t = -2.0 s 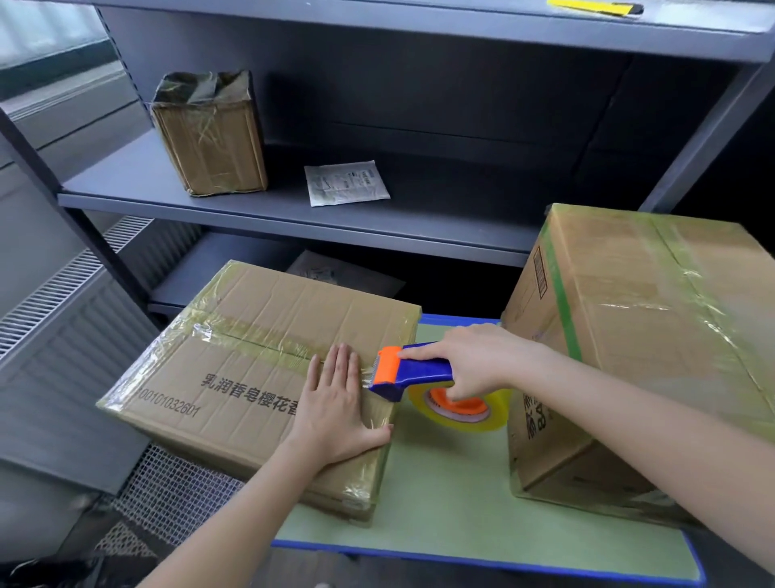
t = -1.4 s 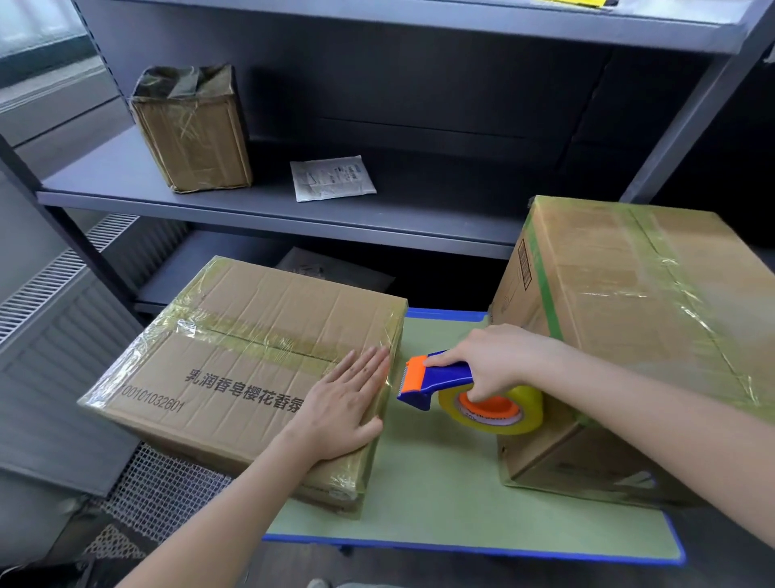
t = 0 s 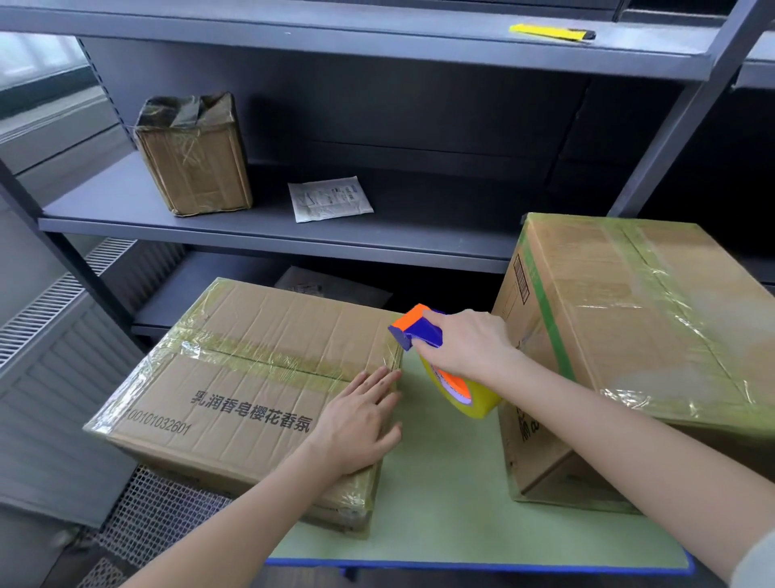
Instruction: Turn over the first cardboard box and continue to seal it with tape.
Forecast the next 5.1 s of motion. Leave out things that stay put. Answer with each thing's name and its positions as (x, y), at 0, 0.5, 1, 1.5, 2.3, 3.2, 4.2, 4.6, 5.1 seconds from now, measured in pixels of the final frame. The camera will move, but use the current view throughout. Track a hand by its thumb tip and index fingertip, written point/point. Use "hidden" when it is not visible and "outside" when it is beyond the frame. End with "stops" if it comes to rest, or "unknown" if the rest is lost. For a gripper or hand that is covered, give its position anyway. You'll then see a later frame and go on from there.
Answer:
flat taped cardboard box: (264, 382) (265, 389) (279, 393) (270, 392) (327, 388) (337, 379) (345, 378) stops
orange and blue tape dispenser: (448, 359) (351, 338) (262, 344) (305, 330) (305, 330) (305, 330) (313, 306) (303, 291) (320, 346)
left hand: (396, 426)/(391, 406) (300, 400)/(310, 369) (193, 384)/(181, 355) (198, 384)/(184, 356) (206, 447)/(236, 385) (348, 474)/(308, 450) (326, 354)/(334, 350) (286, 288)/(287, 300) (291, 333)/(297, 342)
right hand: (414, 330)/(421, 303) (344, 340)/(334, 293) (292, 403)/(279, 343) (219, 474)/(251, 395) (267, 438)/(323, 376) (398, 479)/(348, 409) (355, 319)/(337, 308) (349, 292)/(333, 285) (339, 372)/(341, 317)

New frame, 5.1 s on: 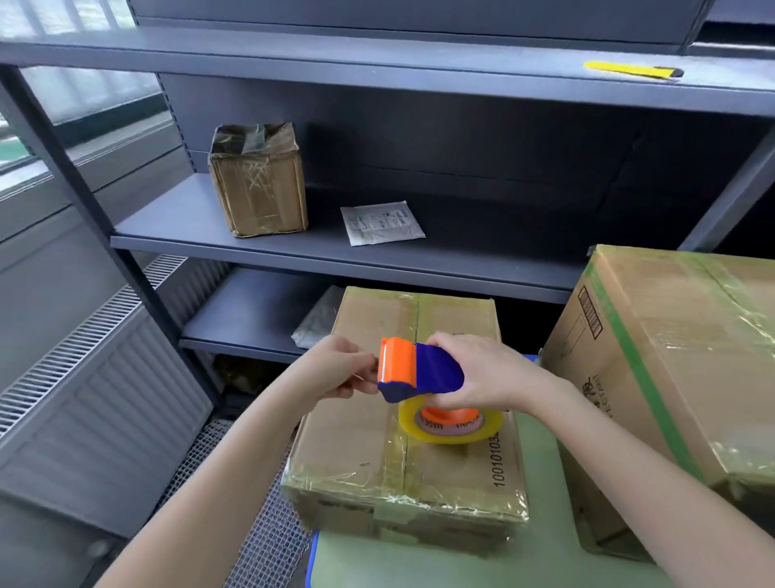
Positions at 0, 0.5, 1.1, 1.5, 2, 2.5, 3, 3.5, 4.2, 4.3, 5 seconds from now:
flat taped cardboard box: (409, 410) (409, 410) (409, 410) (409, 410) (409, 410) (409, 410) (409, 410) (405, 410) (393, 407) stops
orange and blue tape dispenser: (436, 388) (402, 455) outside outside (424, 544) (423, 548) (443, 552) (444, 552) (464, 546) (499, 551) (523, 537)
left hand: (370, 363)/(378, 374) (335, 407)/(336, 420) (254, 461)/(256, 472) (267, 463)/(266, 473) (274, 449)/(263, 476) (284, 457)/(283, 484) (276, 465)/(284, 447) (343, 493)/(350, 468) (318, 476)/(333, 452) (316, 476)/(332, 452) (406, 490)/(398, 463)
right hand: (422, 407)/(419, 349) (401, 422)/(359, 361) (373, 484)/(307, 424) (407, 481)/(337, 426) (421, 488)/(365, 431) (422, 477)/(362, 431) (424, 476)/(359, 443) (417, 475)/(354, 462) (438, 485)/(379, 447) (463, 484)/(397, 445) (462, 478)/(408, 456)

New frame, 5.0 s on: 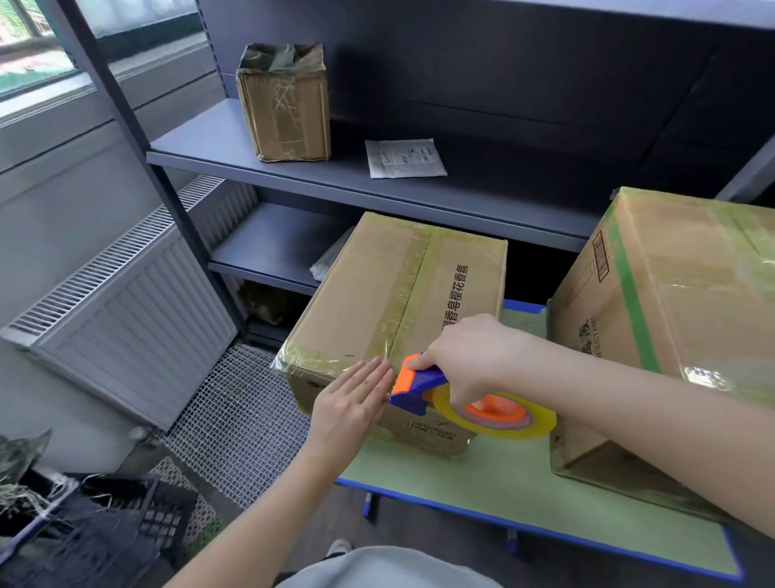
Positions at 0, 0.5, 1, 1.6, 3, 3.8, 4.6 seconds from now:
flat taped cardboard box: (395, 325) (385, 323) (390, 325) (376, 318) (378, 320) (377, 312) (411, 323)
orange and blue tape dispenser: (472, 398) (460, 393) (514, 417) (479, 415) (549, 477) (522, 361) (424, 295)
left hand: (391, 387)/(388, 368) (370, 377)/(368, 359) (393, 397)/(383, 363) (391, 386)/(394, 368) (402, 394)/(393, 370) (437, 407)/(436, 415) (305, 344)/(310, 345)
right hand: (439, 374)/(394, 355) (432, 380)/(391, 349) (487, 400)/(431, 363) (454, 402)/(412, 355) (523, 462)/(485, 432) (506, 340)/(494, 284) (418, 313)/(380, 289)

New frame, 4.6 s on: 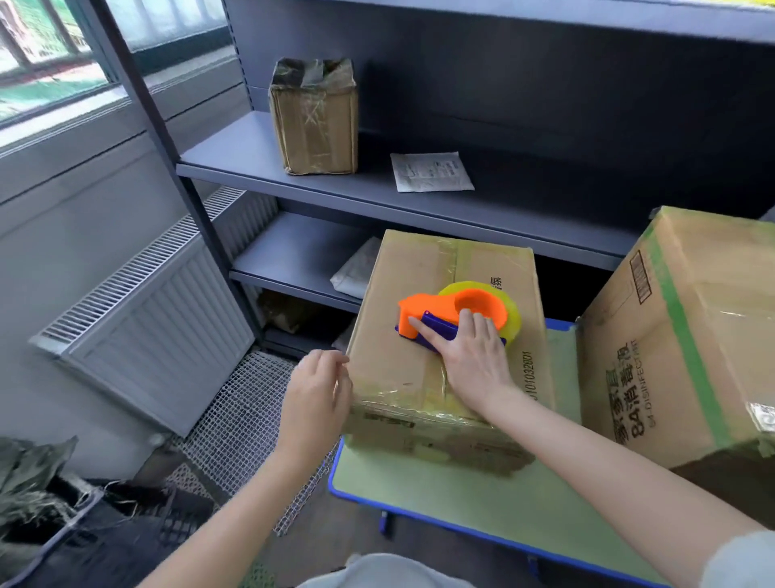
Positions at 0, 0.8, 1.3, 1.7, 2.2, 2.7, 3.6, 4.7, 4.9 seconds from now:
left hand: (343, 365)/(346, 366) (338, 400)/(335, 410) (338, 386)/(324, 408) (337, 402)/(325, 419) (338, 398)/(316, 404) (345, 399)/(332, 385) (455, 419)/(447, 373) (553, 434)/(541, 400) (552, 432)/(542, 398)
right hand: (455, 334)/(416, 309) (344, 409)/(337, 381) (346, 404)/(338, 378) (385, 404)/(369, 379) (354, 400)/(334, 382) (363, 405)/(357, 367) (460, 424)/(456, 363) (558, 436)/(544, 366) (554, 437)/(533, 366)

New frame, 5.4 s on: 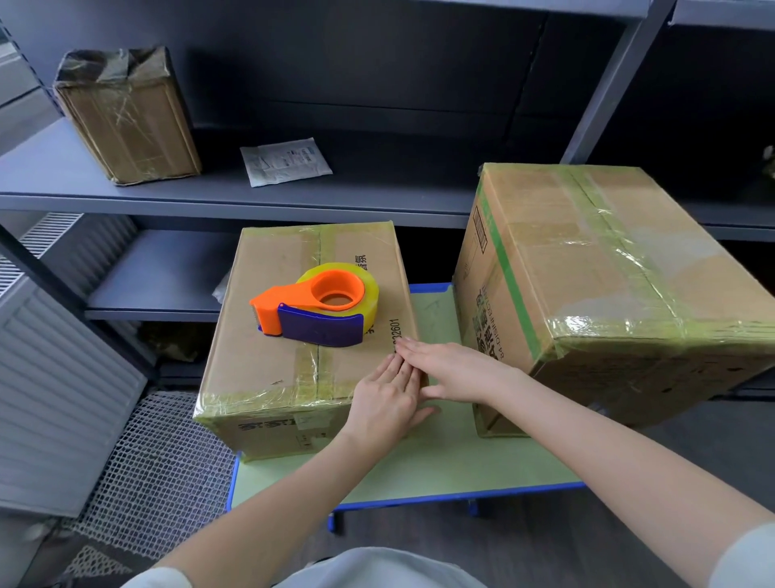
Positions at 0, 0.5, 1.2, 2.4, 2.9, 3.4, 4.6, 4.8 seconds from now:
flat taped cardboard box: (315, 333) (315, 333) (320, 335) (326, 349) (322, 339) (345, 341) (344, 335) (342, 334)
left hand: (438, 397)/(411, 366) (415, 391)/(413, 364) (264, 362)/(258, 356) (262, 353)/(252, 327) (306, 388)/(286, 375) (269, 354)/(245, 347) (235, 337)/(220, 329) (252, 323)/(234, 310)
right hand: (414, 383)/(392, 335) (414, 395)/(390, 335) (347, 416)/(343, 357) (261, 433)/(317, 359) (359, 423)/(354, 347) (337, 399)/(384, 347) (323, 386)/(367, 340) (263, 414)/(317, 345)

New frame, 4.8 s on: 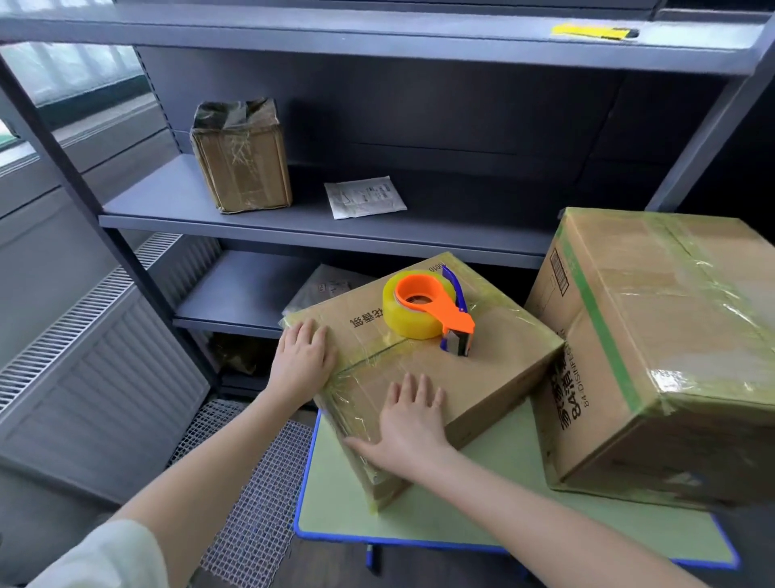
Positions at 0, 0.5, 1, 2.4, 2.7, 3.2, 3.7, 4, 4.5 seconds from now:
orange and blue tape dispenser: (427, 307) (427, 307) (427, 307) (428, 337) (403, 383) (422, 389) (438, 400) (431, 396) (407, 436)
left hand: (337, 345)/(319, 331) (342, 336)/(324, 312) (363, 391)/(321, 381) (422, 358)/(415, 345) (391, 401)/(406, 381) (362, 334)/(386, 365) (394, 375)/(392, 382) (392, 379)/(387, 381) (341, 371)/(338, 391)
right hand: (347, 434)/(396, 372) (359, 450)/(376, 373) (466, 451)/(429, 379) (443, 382)/(460, 321) (413, 387)/(415, 359) (429, 391)/(425, 309) (442, 391)/(432, 316) (438, 404)/(410, 321) (408, 403)/(354, 338)

